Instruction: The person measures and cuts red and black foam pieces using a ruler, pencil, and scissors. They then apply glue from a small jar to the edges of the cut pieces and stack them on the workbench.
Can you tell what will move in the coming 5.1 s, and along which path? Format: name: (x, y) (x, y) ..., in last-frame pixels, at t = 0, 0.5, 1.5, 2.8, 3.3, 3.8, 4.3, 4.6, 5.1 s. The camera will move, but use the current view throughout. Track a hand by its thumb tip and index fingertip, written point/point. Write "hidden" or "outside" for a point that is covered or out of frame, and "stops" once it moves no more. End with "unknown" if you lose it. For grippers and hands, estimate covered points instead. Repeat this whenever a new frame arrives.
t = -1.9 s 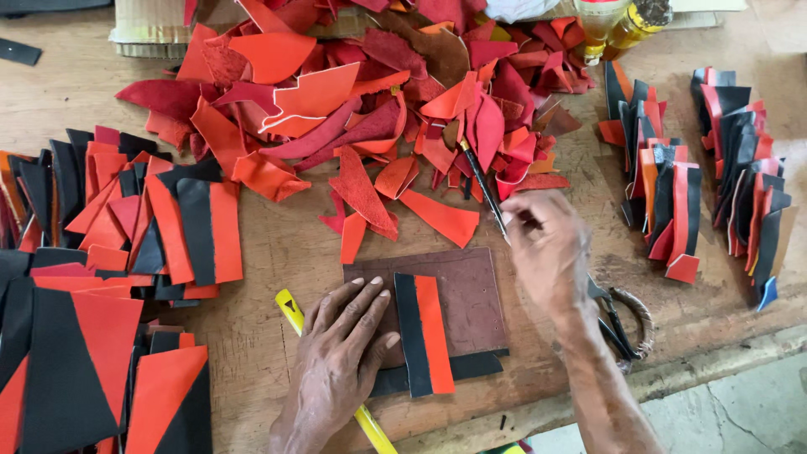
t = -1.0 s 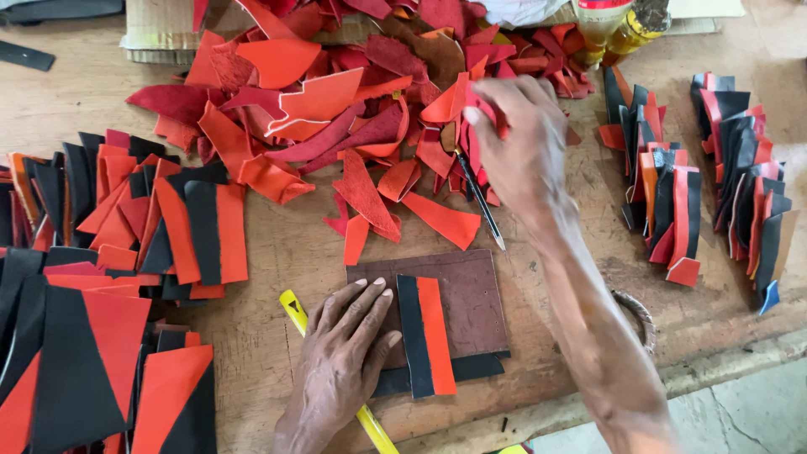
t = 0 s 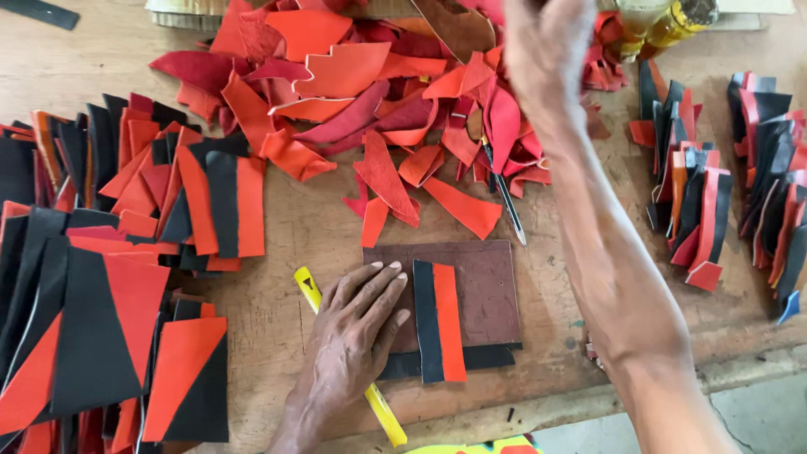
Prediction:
black pencil: (504, 192) (504, 192) (504, 192) (474, 134) (404, 73) (428, 124) (287, 39) stops
dark red curved scrap: (533, 94) (570, 192) (576, 260) (590, 252) (590, 253) (595, 261) (570, 252) stops
orange-red rounded triangular scrap: hidden hidden hidden hidden hidden hidden hidden (466, 145) (457, 171)
pile of red scraps: (385, 95) (385, 95) (438, 83) (467, 58) (442, 63) (461, 60) (456, 58) (422, 86) (422, 86)
left hand: (403, 317)/(398, 277) (395, 295)/(393, 247) (477, 192)/(488, 164) (463, 157)/(468, 106) (306, 105)/(340, 28) (392, 128)/(392, 107) (374, 186)/(370, 144) (388, 230)/(390, 204) (291, 108)/(311, 44)
right hand: outside/(513, 5) (570, 208)/(575, 188) (548, 279)/(549, 265) (564, 266)/(568, 257) (565, 265)/(568, 254) (563, 272)/(567, 255) (472, 138)/(492, 104) (469, 173)/(464, 153) (465, 176)/(474, 134)

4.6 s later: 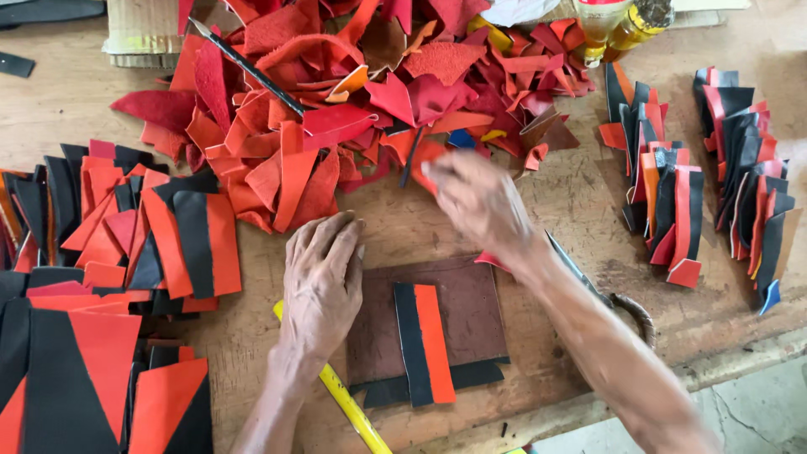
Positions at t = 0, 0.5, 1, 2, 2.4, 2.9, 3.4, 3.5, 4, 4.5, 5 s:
black pencil: (248, 69) (248, 69) (271, 121) (318, 254) stops
orange-red rounded triangular scrap: (429, 164) (420, 190) (420, 190) (466, 191) (528, 153) (439, 246) (420, 266) (416, 269) (408, 265) (405, 221) (411, 217)
orange-red pointed notched scrap: (444, 61) (444, 61) (444, 61) (444, 61) (444, 61) (444, 61) (444, 61) (444, 61) (422, 96) (471, 103) (459, 175)
orange-red strip scrap: hidden hidden (413, 147) (431, 175) (431, 175) (431, 175) (431, 175) (431, 175) (427, 146) (445, 188) (445, 188)
left hand: (357, 251)/(357, 226) (254, 137)/(269, 74) (248, 167)/(251, 157) (391, 306)/(378, 259) (371, 292)/(342, 240) (364, 288)/(323, 241) (417, 350)/(412, 306) (429, 362)/(422, 316) (434, 331)/(417, 286) (416, 270)/(403, 226) (401, 258)/(395, 221)
right hand: (437, 189)/(431, 170) (432, 193)/(438, 152) (431, 163)/(437, 151) (470, 186)/(469, 158) (534, 168)/(535, 141) (462, 243)/(451, 226) (443, 252)/(433, 240) (440, 254)/(431, 239) (455, 118)/(430, 72) (495, 102)/(491, 87) (481, 192)/(480, 156)

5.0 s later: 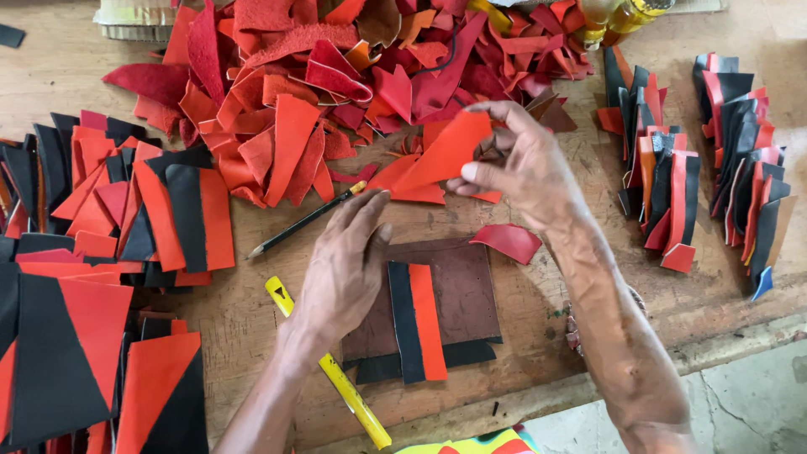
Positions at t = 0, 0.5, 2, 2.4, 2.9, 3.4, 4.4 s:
orange-red pointed notched scrap: (448, 150) (401, 239) (402, 247) (399, 246) (400, 247) (410, 252) (406, 243)
left hand: (385, 229)/(380, 193) (425, 348)/(413, 294) (431, 351)/(416, 280) (429, 353)/(414, 281) (430, 352)/(415, 281) (417, 355)/(422, 286) (415, 354)/(415, 304)
right hand: (468, 165)/(467, 129) (428, 222)/(427, 210) (434, 237)/(432, 220) (426, 235)/(418, 219) (428, 236)/(417, 222) (466, 254)/(452, 234) (407, 311)/(397, 290)

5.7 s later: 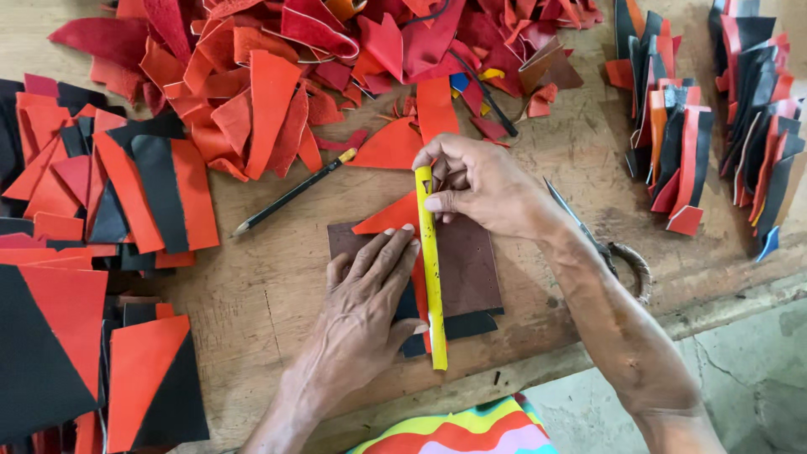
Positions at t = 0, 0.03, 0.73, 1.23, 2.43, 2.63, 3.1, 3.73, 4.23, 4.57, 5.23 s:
yellow ruler: (431, 267) (431, 266) (421, 263) (420, 264) (416, 262) (416, 261) (415, 263) (420, 263) (422, 265) (420, 264) (416, 266)
black pencil: (296, 190) (296, 190) (296, 190) (296, 190) (296, 190) (296, 190) (296, 190) (296, 190) (370, 149) (534, 221) (490, 201)
right hand: (424, 202)/(414, 172) (425, 203)/(415, 172) (466, 275)/(470, 244) (440, 364)/(454, 328) (442, 364)/(452, 340) (442, 363)/(452, 338) (443, 362)/(452, 339) (431, 268)/(427, 247) (410, 156)/(414, 140) (535, 219)/(542, 205) (443, 221)/(444, 214)

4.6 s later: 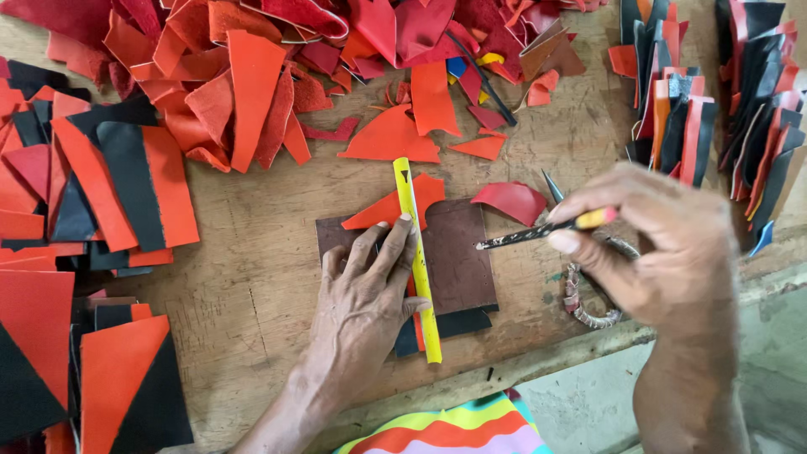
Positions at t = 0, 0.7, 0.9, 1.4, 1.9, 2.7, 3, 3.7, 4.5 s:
yellow ruler: (417, 261) (412, 261) (410, 261) (411, 261) (410, 262) (417, 260) (463, 260) (403, 256) (376, 274)
black pencil: (545, 230) (494, 201) (484, 203) (474, 165) (470, 158) (474, 195) stops
left hand: (426, 308)/(409, 235) (415, 310)/(401, 233) (414, 310)/(399, 232) (415, 310)/(400, 232) (415, 310)/(399, 234) (399, 292)/(403, 233) (403, 288)/(401, 232) (399, 295)/(392, 229) (377, 254)/(359, 238)
right hand: (546, 227)/(553, 213) (444, 220)/(445, 212) (436, 223)/(436, 214) (424, 185)/(429, 177) (419, 180)/(426, 172) (421, 332)/(451, 282) (454, 328)/(459, 297) (429, 279)/(411, 216) (413, 278)/(395, 229)

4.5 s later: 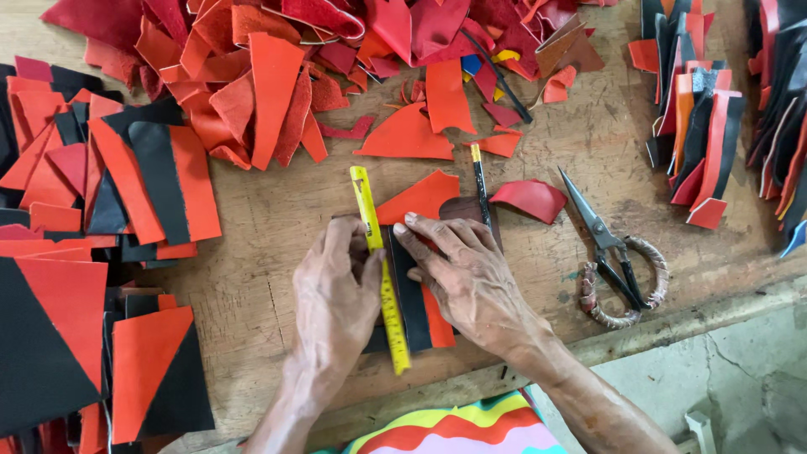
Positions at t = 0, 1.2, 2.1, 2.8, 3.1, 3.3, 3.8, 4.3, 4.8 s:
yellow ruler: (381, 270) (382, 264) (358, 261) (376, 272) (372, 270) (392, 270) (379, 252) (383, 275) (389, 270)
left hand: (382, 250)/(364, 234) (383, 298)/(366, 212) (372, 310)/(344, 275) (378, 305)/(366, 296) (375, 313)/(363, 307) (389, 309)/(379, 299) (375, 288)/(357, 278) (385, 288)/(374, 285) (390, 284)/(381, 281)

